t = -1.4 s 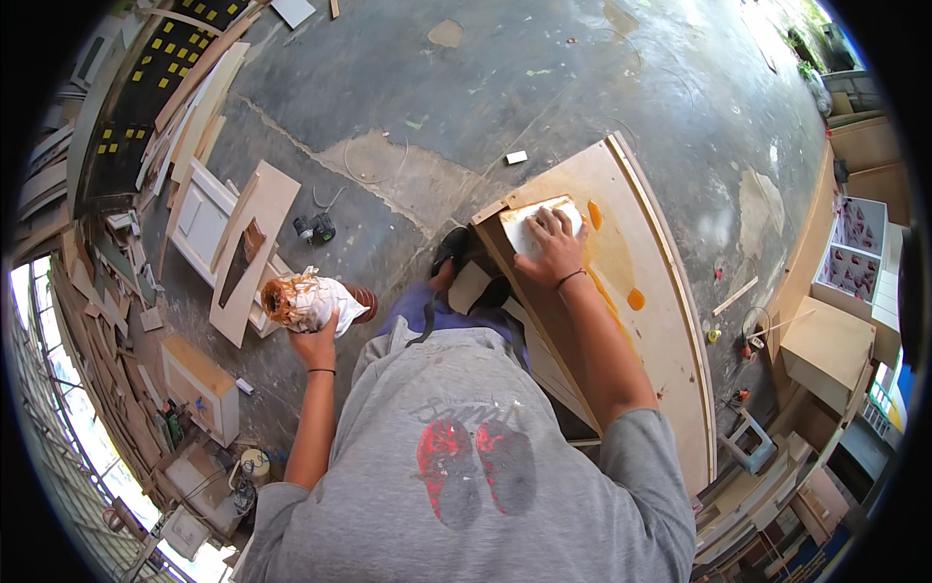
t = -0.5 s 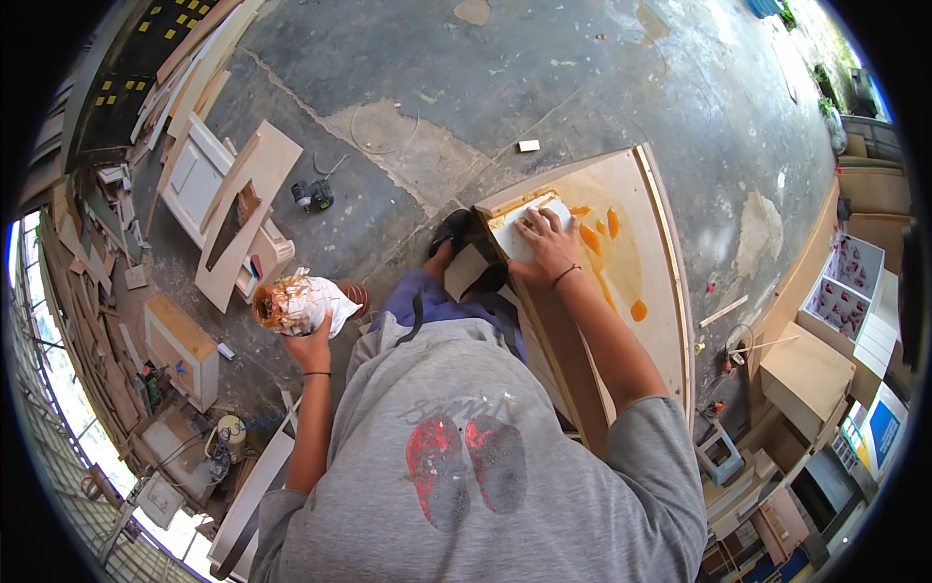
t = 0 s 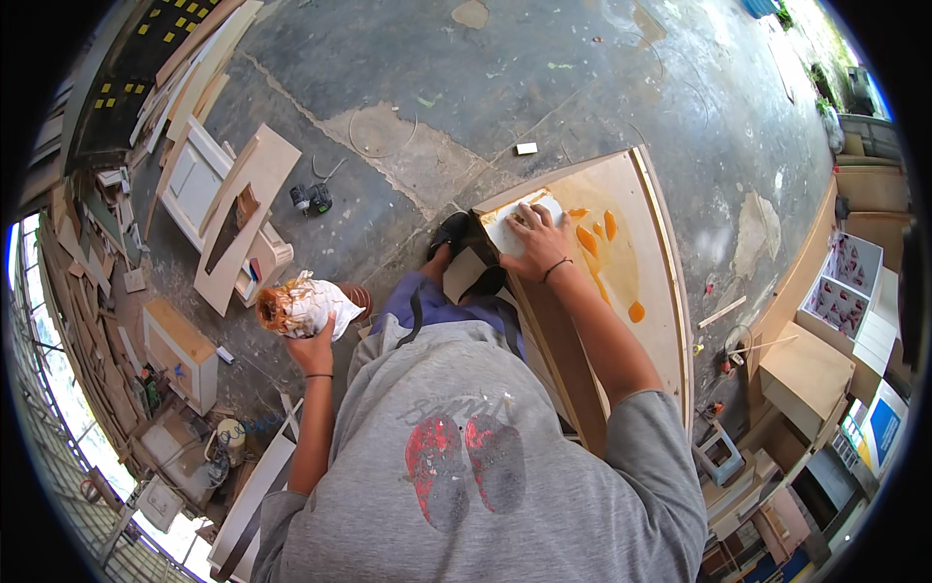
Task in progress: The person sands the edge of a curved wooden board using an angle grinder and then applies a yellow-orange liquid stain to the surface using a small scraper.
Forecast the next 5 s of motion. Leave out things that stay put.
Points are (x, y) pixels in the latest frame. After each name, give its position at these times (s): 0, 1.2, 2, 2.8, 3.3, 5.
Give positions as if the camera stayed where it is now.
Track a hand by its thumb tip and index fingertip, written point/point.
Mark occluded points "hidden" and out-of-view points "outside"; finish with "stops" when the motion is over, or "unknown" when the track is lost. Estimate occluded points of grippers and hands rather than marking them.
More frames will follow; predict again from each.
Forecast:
cloth-wrapped plastic bottle of orange liquid: (309, 306) (332, 294) (323, 295) (321, 279) (329, 292) (382, 334)
flat white scraper: (521, 220) (589, 217) (609, 225) (580, 243) (573, 254) (624, 389)
left hand: (332, 314)/(290, 303) (354, 305)/(311, 289) (344, 302)/(305, 293) (342, 288)/(303, 274) (348, 302)/(310, 288) (398, 344)/(360, 323)
right hand: (509, 260)/(512, 220) (582, 227)/(593, 227) (608, 223)/(612, 228) (578, 254)/(573, 245) (564, 270)/(564, 256) (613, 405)/(615, 388)

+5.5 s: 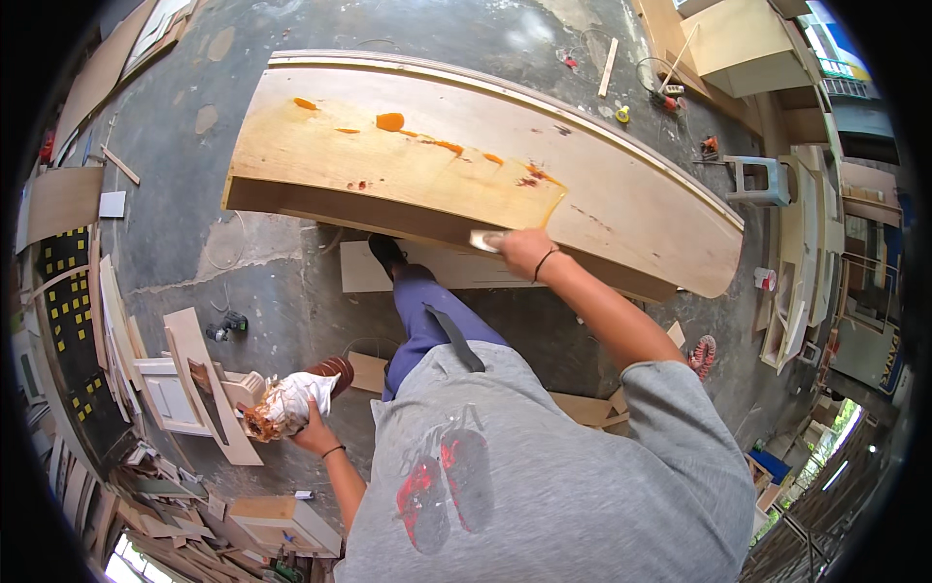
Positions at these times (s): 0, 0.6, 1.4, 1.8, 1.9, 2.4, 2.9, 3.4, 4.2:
cloth-wrapped plastic bottle of orange liquid: (294, 401) (347, 403) (411, 377) (410, 372) (407, 373) (411, 401) (417, 436) (407, 429) (468, 416)
flat white scraper: (489, 240) (581, 207) (604, 270) (638, 291) (673, 247) (651, 266) (295, 111) (383, 143) (663, 225)
left hand: (306, 396)/(278, 409) (358, 399)/(330, 417) (423, 371)/(387, 388) (426, 364)/(385, 379) (424, 366)/(386, 377) (431, 392)/(394, 411) (432, 428)/(406, 448) (418, 421)/(395, 440) (477, 412)/(452, 429)
right hand: (513, 248)/(495, 237) (595, 226)/(579, 208) (627, 278)/(612, 264) (658, 293)/(643, 280) (681, 268)/(675, 250) (662, 284)/(648, 268) (319, 97)/(297, 107) (412, 131)/(390, 148) (675, 243)/(661, 234)

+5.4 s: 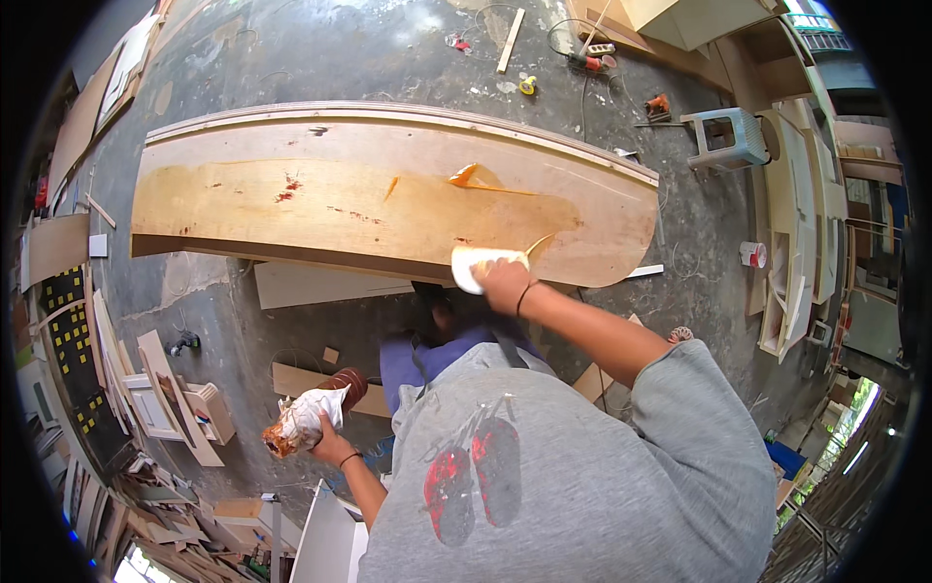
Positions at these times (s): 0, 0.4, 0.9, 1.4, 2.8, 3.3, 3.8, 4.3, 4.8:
cloth-wrapped plastic bottle of orange liquid: (313, 414) (337, 434) (420, 478) (465, 477) (640, 437) (697, 388) (725, 333) (723, 298) (736, 260)
flat white scraper: (484, 268) (525, 267) (555, 299) (586, 307) (666, 240) (700, 161) (669, 159) (652, 178) (636, 190)
left hand: (319, 413)/(301, 426) (346, 431)/(328, 444) (429, 473)/(406, 488) (477, 471)/(453, 488) (645, 427)/(636, 450) (700, 379)/(692, 401) (724, 327)/(723, 352) (722, 286)/(725, 312) (729, 248)/(739, 270)
right hand: (495, 284)/(483, 268) (539, 286)/(525, 273) (580, 293)/(570, 287) (616, 296)/(597, 290) (686, 223)/(670, 228) (721, 143)/(689, 152) (665, 108)/(652, 153) (644, 137)/(633, 180) (661, 186)/(636, 194)

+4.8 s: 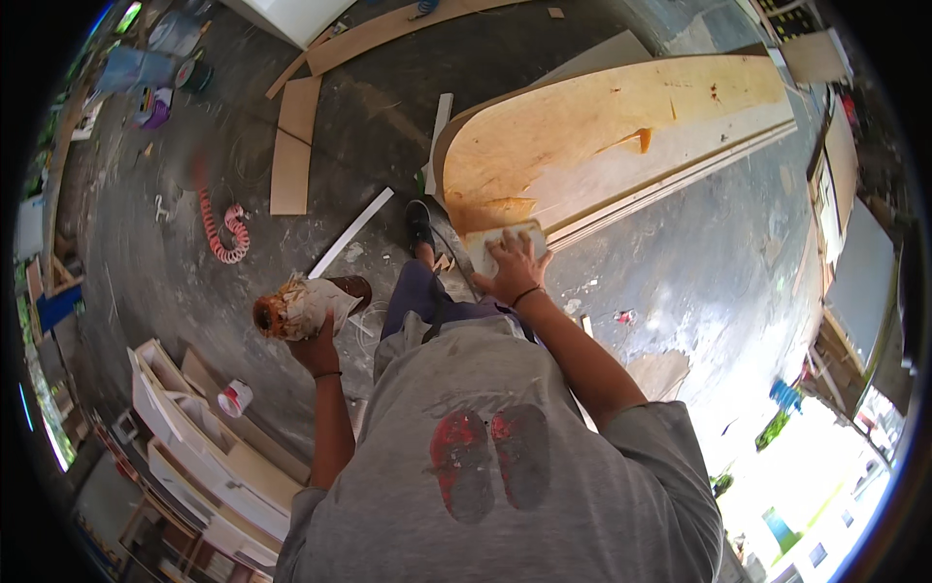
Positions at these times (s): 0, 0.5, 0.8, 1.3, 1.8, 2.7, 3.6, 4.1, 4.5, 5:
cloth-wrapped plastic bottle of orange liquid: (307, 309) (368, 389) (366, 387) (361, 375) (355, 370) (359, 365) (398, 373) (409, 381) (422, 380) (432, 377)
flat white scraper: (504, 245) (510, 223) (503, 257) (521, 246) (525, 235) (551, 188) (554, 241) (592, 196) (577, 167) (587, 222)
left hand: (331, 311)/(290, 307) (387, 386)/(348, 391) (388, 386)/(351, 389) (381, 375)/(342, 378) (378, 371)/(340, 370) (383, 368)/(345, 368) (420, 369)/(379, 379) (430, 377)/(392, 385) (442, 376)/(404, 386) (454, 371)/(414, 381)
right hand: (481, 277)/(494, 245) (488, 250)/(500, 223) (485, 289)/(492, 258) (506, 275)/(513, 244) (511, 271)/(516, 236) (535, 225)/(542, 192) (542, 273)/(544, 244) (582, 221)/(583, 193) (572, 186)/(581, 169) (580, 253)/(579, 225)

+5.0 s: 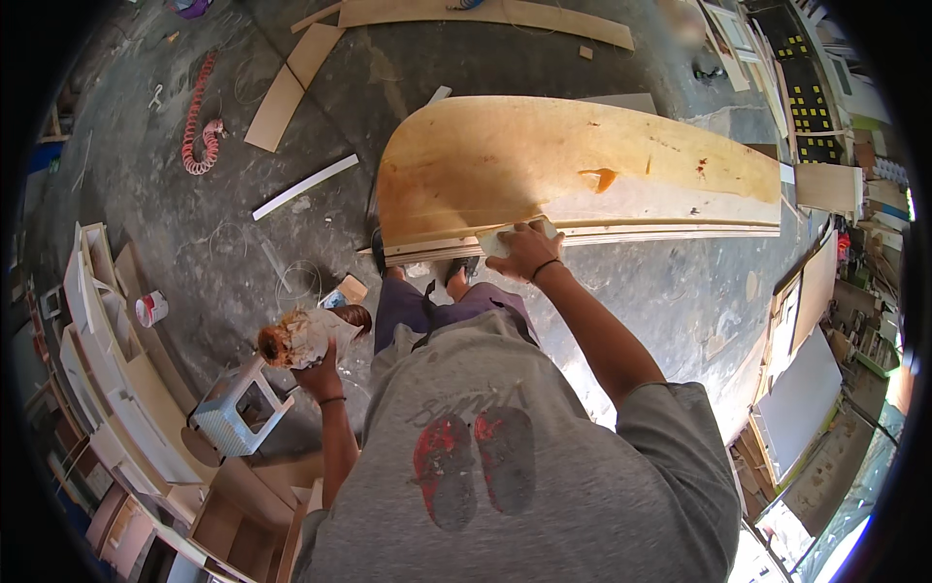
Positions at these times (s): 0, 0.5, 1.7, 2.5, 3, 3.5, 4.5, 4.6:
cloth-wrapped plastic bottle of orange liquid: (310, 337) (319, 337) (327, 334) (329, 333) (326, 335) (331, 340) (297, 355) (296, 356)
flat white scraper: (513, 238) (571, 202) (554, 186) (601, 189) (587, 212) (357, 201) (256, 274) (255, 275)
left hand: (332, 338)/(293, 335) (338, 342)/(301, 339) (350, 338)/(306, 335) (352, 337)/(309, 333) (350, 339)/(307, 339) (368, 360)/(316, 331) (327, 383)/(283, 350) (325, 381)/(281, 349)
right hand: (493, 264)/(504, 238) (555, 218)/(565, 200) (532, 211)/(542, 188) (579, 213)/(590, 189) (610, 203)/(580, 192) (395, 201)/(379, 193) (486, 179)/(481, 173) (487, 175)/(481, 169)

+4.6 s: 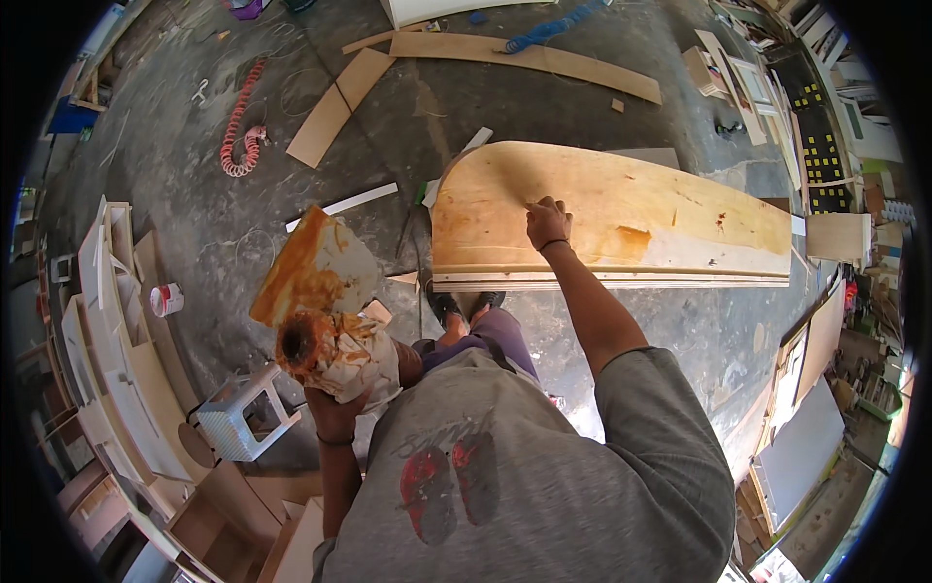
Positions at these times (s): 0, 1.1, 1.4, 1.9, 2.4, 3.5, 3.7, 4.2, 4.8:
cloth-wrapped plastic bottle of orange liquid: (345, 356) (349, 349) (443, 323) (384, 334) (336, 359) (474, 360) (492, 362) (498, 361) (502, 364)
flat white scraper: (315, 271) (326, 265) (454, 238) (665, 229) (578, 196) (604, 266) (619, 249) (646, 215) (604, 270)
left hand: (372, 383)/(330, 348) (379, 380)/(342, 340) (450, 369)/(436, 305) (402, 369)/(375, 322) (359, 379)/(313, 345) (502, 374)/(450, 355) (518, 376)/(466, 359) (522, 372)/(471, 358) (529, 376)/(479, 363)
right hand: (532, 211)/(527, 205) (551, 337)/(550, 328) (479, 300)/(464, 274) (670, 234)/(672, 226) (576, 209)/(580, 209) (613, 283)/(599, 267) (642, 266)/(623, 247) (660, 237)/(651, 218) (620, 280)/(608, 269)

